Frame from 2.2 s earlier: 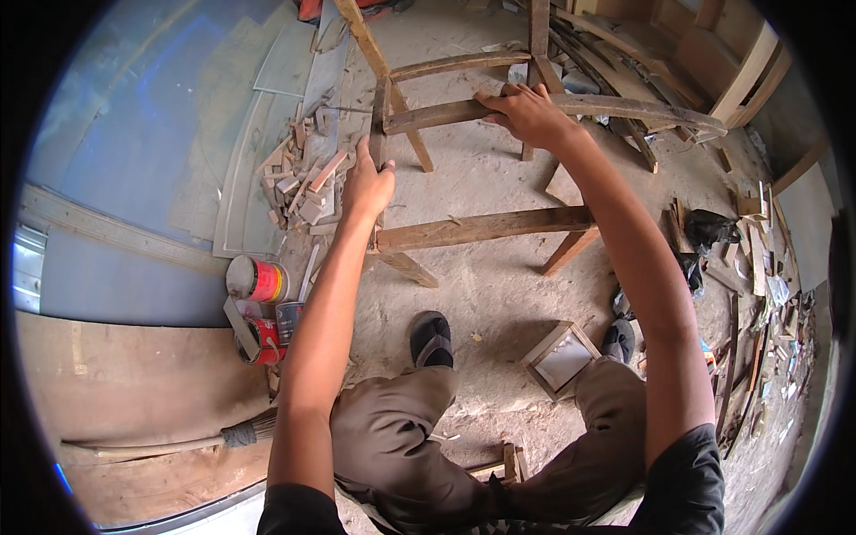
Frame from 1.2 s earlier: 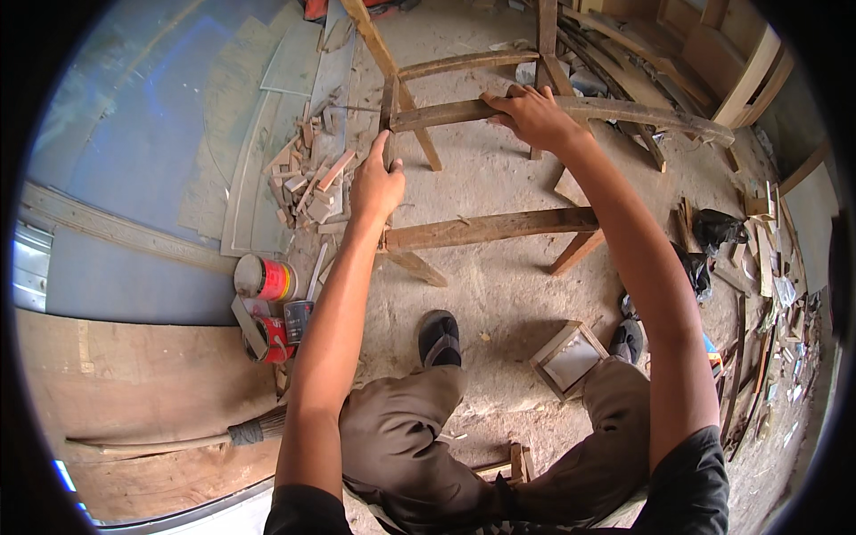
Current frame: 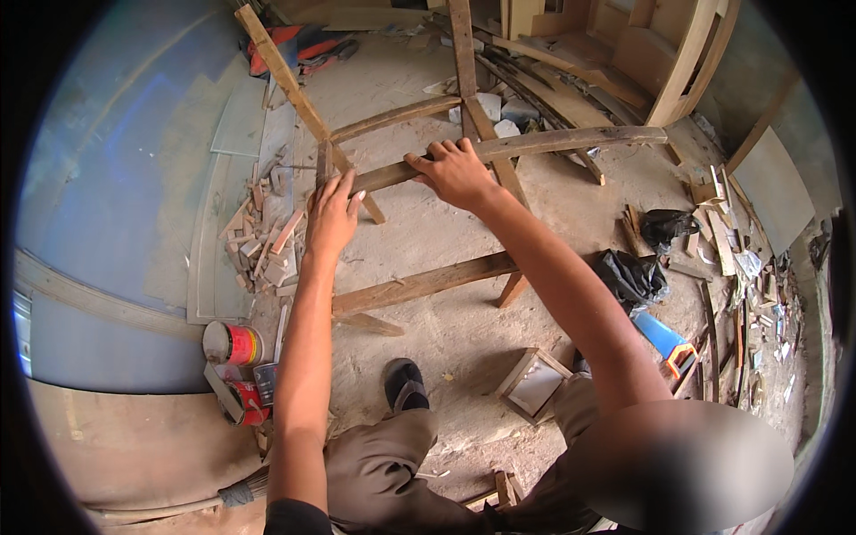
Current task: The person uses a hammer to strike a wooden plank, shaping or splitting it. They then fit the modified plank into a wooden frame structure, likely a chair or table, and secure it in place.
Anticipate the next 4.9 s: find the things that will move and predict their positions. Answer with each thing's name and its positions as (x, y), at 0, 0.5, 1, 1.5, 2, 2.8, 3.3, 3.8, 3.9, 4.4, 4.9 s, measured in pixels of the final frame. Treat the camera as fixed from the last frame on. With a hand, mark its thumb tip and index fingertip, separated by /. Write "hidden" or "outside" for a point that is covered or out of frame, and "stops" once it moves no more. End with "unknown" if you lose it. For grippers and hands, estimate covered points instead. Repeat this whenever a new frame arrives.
long dark wooden plank: (492, 148) (496, 145) (495, 145) (494, 145) (494, 145) (496, 157) (606, 330) (544, 404) (532, 411) (543, 413) (542, 400)
left hand: (362, 195)/(350, 170) (340, 199)/(335, 177) (345, 196)/(340, 174) (346, 195)/(339, 175) (347, 195)/(341, 174) (498, 171)/(485, 130) (580, 354)/(584, 319) (534, 409)/(536, 391) (524, 413)/(524, 399) (533, 417)/(530, 405) (525, 406)/(524, 390)
right hand: (419, 179)/(411, 158) (430, 183)/(411, 154) (498, 158)/(491, 131) (498, 162)/(490, 133) (502, 161)/(493, 135) (518, 174)/(507, 141) (589, 355)/(592, 310) (540, 416)/(541, 394) (529, 421)/(530, 401) (552, 409)/(556, 390) (574, 398)/(587, 376)

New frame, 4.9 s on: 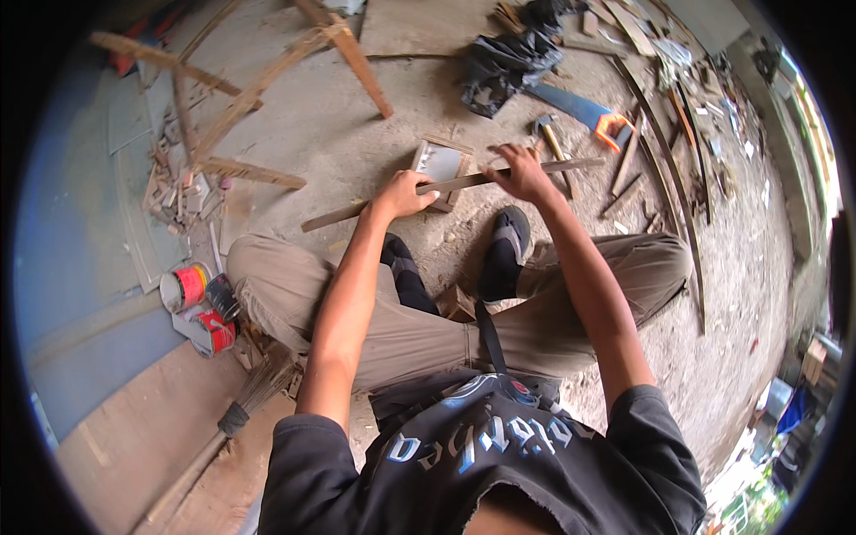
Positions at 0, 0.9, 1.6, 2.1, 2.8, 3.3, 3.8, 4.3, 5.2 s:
long dark wooden plank: (452, 185) (343, 103) outside outside outside outside outside stops
left hand: (435, 195)/(430, 182) (320, 127)/(310, 102) (205, 135)/(187, 122) (186, 101)/(198, 102) (192, 96)/(204, 101) (192, 96)/(204, 101) (198, 88)/(179, 88) (197, 97)/(183, 90) (196, 99)/(187, 87)
right hand: (485, 171)/(492, 148) (392, 95)/(363, 72) outside outside outside outside outside outside outside

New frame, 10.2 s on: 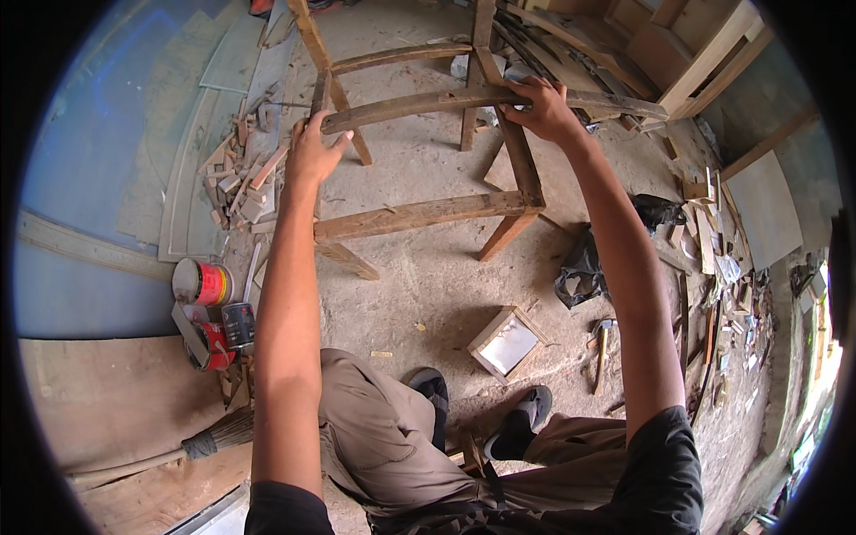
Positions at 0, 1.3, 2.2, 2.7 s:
long dark wooden plank: (495, 95) (566, 325) (518, 380) (520, 379)
left hand: (349, 134)/(324, 109) (553, 343)/(551, 320) (508, 387)/(505, 377) (512, 386)/(509, 377)
right hand: (506, 112)/(505, 83) (566, 347)/(563, 319) (517, 393)/(512, 380) (520, 391)/(517, 382)

